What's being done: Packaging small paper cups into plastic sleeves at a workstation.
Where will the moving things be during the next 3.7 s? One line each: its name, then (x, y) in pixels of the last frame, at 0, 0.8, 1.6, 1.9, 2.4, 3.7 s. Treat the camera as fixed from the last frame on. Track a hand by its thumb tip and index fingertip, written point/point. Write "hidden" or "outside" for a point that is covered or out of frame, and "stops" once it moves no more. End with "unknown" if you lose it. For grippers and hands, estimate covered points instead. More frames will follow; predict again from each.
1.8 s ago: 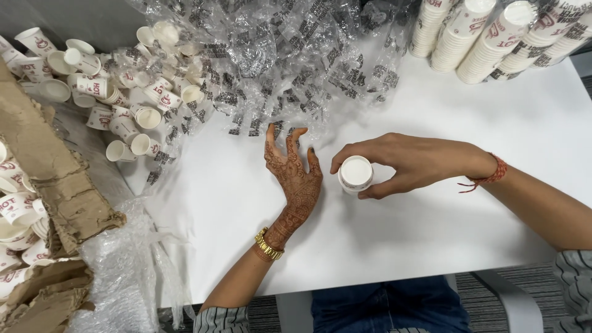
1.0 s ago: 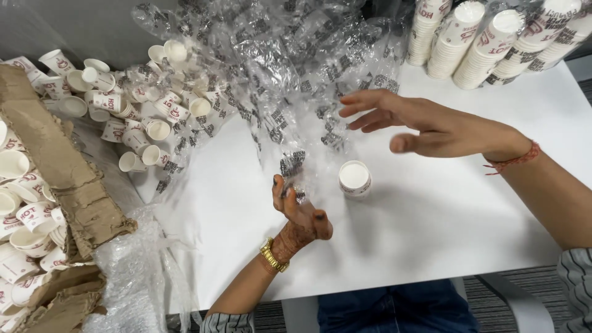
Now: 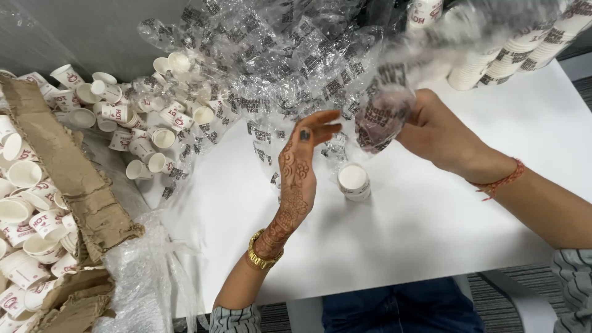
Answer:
stack of white paper cups: (353, 181) (353, 181) (353, 181) (353, 181) (353, 181) (364, 186)
clear printed plastic sleeve: (393, 93) (324, 161) (364, 117) (369, 127) (348, 152) (371, 164)
left hand: (305, 126)/(333, 113) (341, 160)/(319, 127) (328, 168)/(324, 145) (332, 172)/(333, 156) (331, 180)/(329, 169) (344, 181)/(345, 165)
right hand: (376, 125)/(360, 125) (362, 135)/(351, 103) (373, 180)/(379, 172) (374, 191)/(386, 181) (379, 198)/(379, 182) (391, 185)/(377, 174)

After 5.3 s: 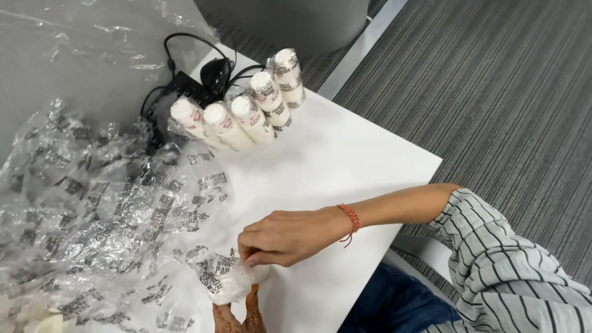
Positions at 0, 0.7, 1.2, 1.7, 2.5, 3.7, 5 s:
stack of white paper cups: hidden hidden hidden (242, 298) (253, 297) (249, 316) (253, 306)
clear printed plastic sleeve: (225, 275) (222, 279) (226, 281) (234, 294) (267, 268) (268, 297) (260, 290)
right hand: (251, 267)/(252, 260) (254, 268)/(248, 260) (254, 267)/(252, 266) (264, 278)/(266, 275) (279, 283)/(261, 277) (279, 274)/(273, 276) (286, 308)/(252, 289)

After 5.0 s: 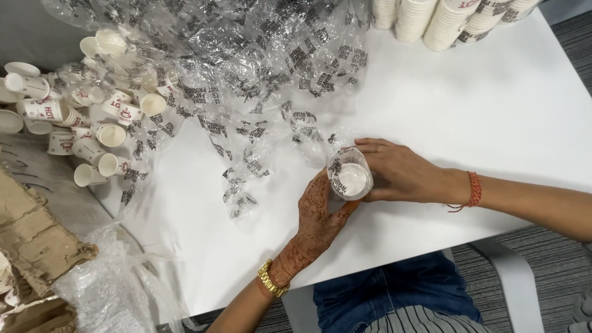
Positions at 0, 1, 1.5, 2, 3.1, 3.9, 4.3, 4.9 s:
stack of white paper cups: (352, 179) (352, 176) (354, 175) (345, 161) (341, 156) (348, 163) (334, 159) (315, 146)
clear printed plastic sleeve: (350, 172) (350, 168) (355, 167) (337, 142) (336, 144) (346, 156) (331, 155) (311, 144)
left hand: (362, 198)/(342, 167) (352, 201)/(318, 153) (363, 192)/(339, 154) (344, 181)/(334, 150) (363, 202)/(332, 152) (357, 196)/(340, 156) (345, 196)/(333, 160) (326, 185)/(316, 147)
right hand: (362, 201)/(342, 166) (353, 201)/(350, 157) (356, 212)/(339, 150) (363, 203)/(355, 143) (368, 172)/(367, 161) (364, 196)/(368, 189) (356, 195)/(358, 178) (369, 207)/(371, 203)

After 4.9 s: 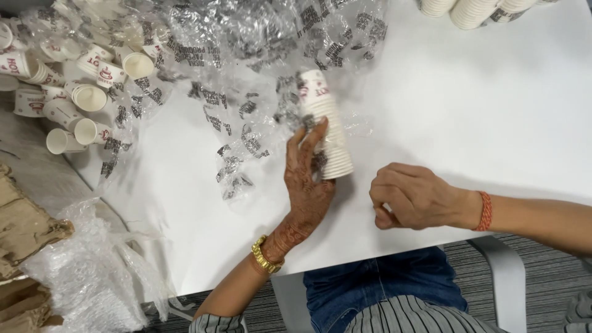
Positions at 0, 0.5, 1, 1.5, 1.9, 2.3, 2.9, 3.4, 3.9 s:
stack of white paper cups: (325, 125) (348, 145) (352, 143) (326, 123) (345, 139) (363, 135) (359, 139) (357, 147) (336, 150)
clear printed plastic sleeve: (321, 122) (346, 139) (350, 138) (322, 121) (343, 135) (359, 135) (354, 138) (353, 147) (336, 144)
left hand: (332, 168)/(327, 126) (351, 190)/(355, 146) (350, 195)/(362, 146) (332, 166)/(329, 126) (354, 182)/(326, 139) (360, 186)/(347, 131) (362, 185)/(361, 179) (372, 207)/(371, 205) (360, 188)/(343, 153)
right hand: (377, 195)/(381, 191) (369, 178)/(366, 167) (372, 174)/(375, 160) (369, 207)/(373, 200) (364, 204)/(371, 150) (376, 169)/(388, 117) (378, 174)/(370, 135) (372, 182)/(373, 140) (369, 195)/(359, 162)

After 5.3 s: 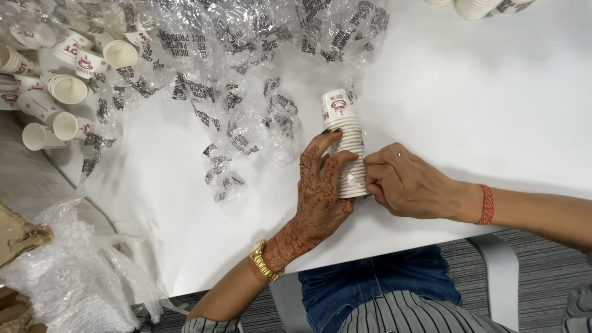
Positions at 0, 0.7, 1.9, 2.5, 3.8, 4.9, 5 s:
stack of white paper cups: (344, 143) (342, 139) (335, 136) (346, 132) (362, 122) (358, 125) (359, 125)
clear printed plastic sleeve: (345, 142) (344, 138) (335, 136) (345, 135) (361, 125) stops
left hand: (359, 189)/(356, 154) (346, 187)/(347, 159) (334, 184)/(333, 164) (337, 186)/(345, 150) (349, 176)/(364, 147) (362, 178)/(361, 168) (370, 186)/(367, 174)
right hand: (370, 185)/(375, 177) (361, 194)/(368, 155) (358, 191)/(367, 168) (360, 209)/(362, 197) (378, 175)/(380, 128) (363, 165)/(383, 104) (363, 167)/(383, 104)

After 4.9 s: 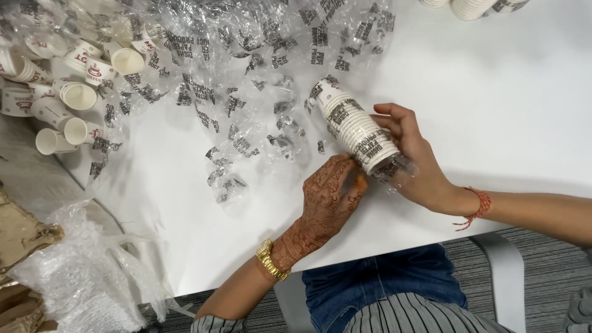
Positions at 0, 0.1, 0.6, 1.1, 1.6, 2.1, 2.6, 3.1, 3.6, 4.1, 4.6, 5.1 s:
stack of white paper cups: (358, 128) (359, 128) (359, 128) (342, 134) (328, 160) (333, 161) (342, 167) (347, 171) (340, 165) (337, 164) (320, 158) (333, 164)
clear printed plastic sleeve: (359, 130) (360, 131) (360, 131) (345, 136) (330, 162) (333, 164) (342, 168) (347, 171) (340, 165) (337, 164) (321, 159) (333, 164)
left hand: (363, 180)/(362, 170) (371, 188)/(368, 176) (375, 191)/(371, 176) (362, 191)/(352, 166) (360, 181)/(347, 151) (359, 179)/(344, 154) (365, 183)/(365, 164) (375, 194)/(367, 171) (373, 193)/(357, 165) (368, 190)/(366, 173) (363, 183)/(345, 159) (364, 177)/(355, 166)
right hand: (363, 167)/(382, 107) (363, 169)/(382, 108) (360, 166)/(379, 115) (385, 154)/(370, 121) (375, 186)/(375, 166) (384, 207)/(385, 210) (349, 223)/(347, 235) (373, 216)/(371, 221) (378, 214)/(384, 222) (372, 202)/(363, 155) (368, 195)/(375, 183) (374, 203)/(384, 200)

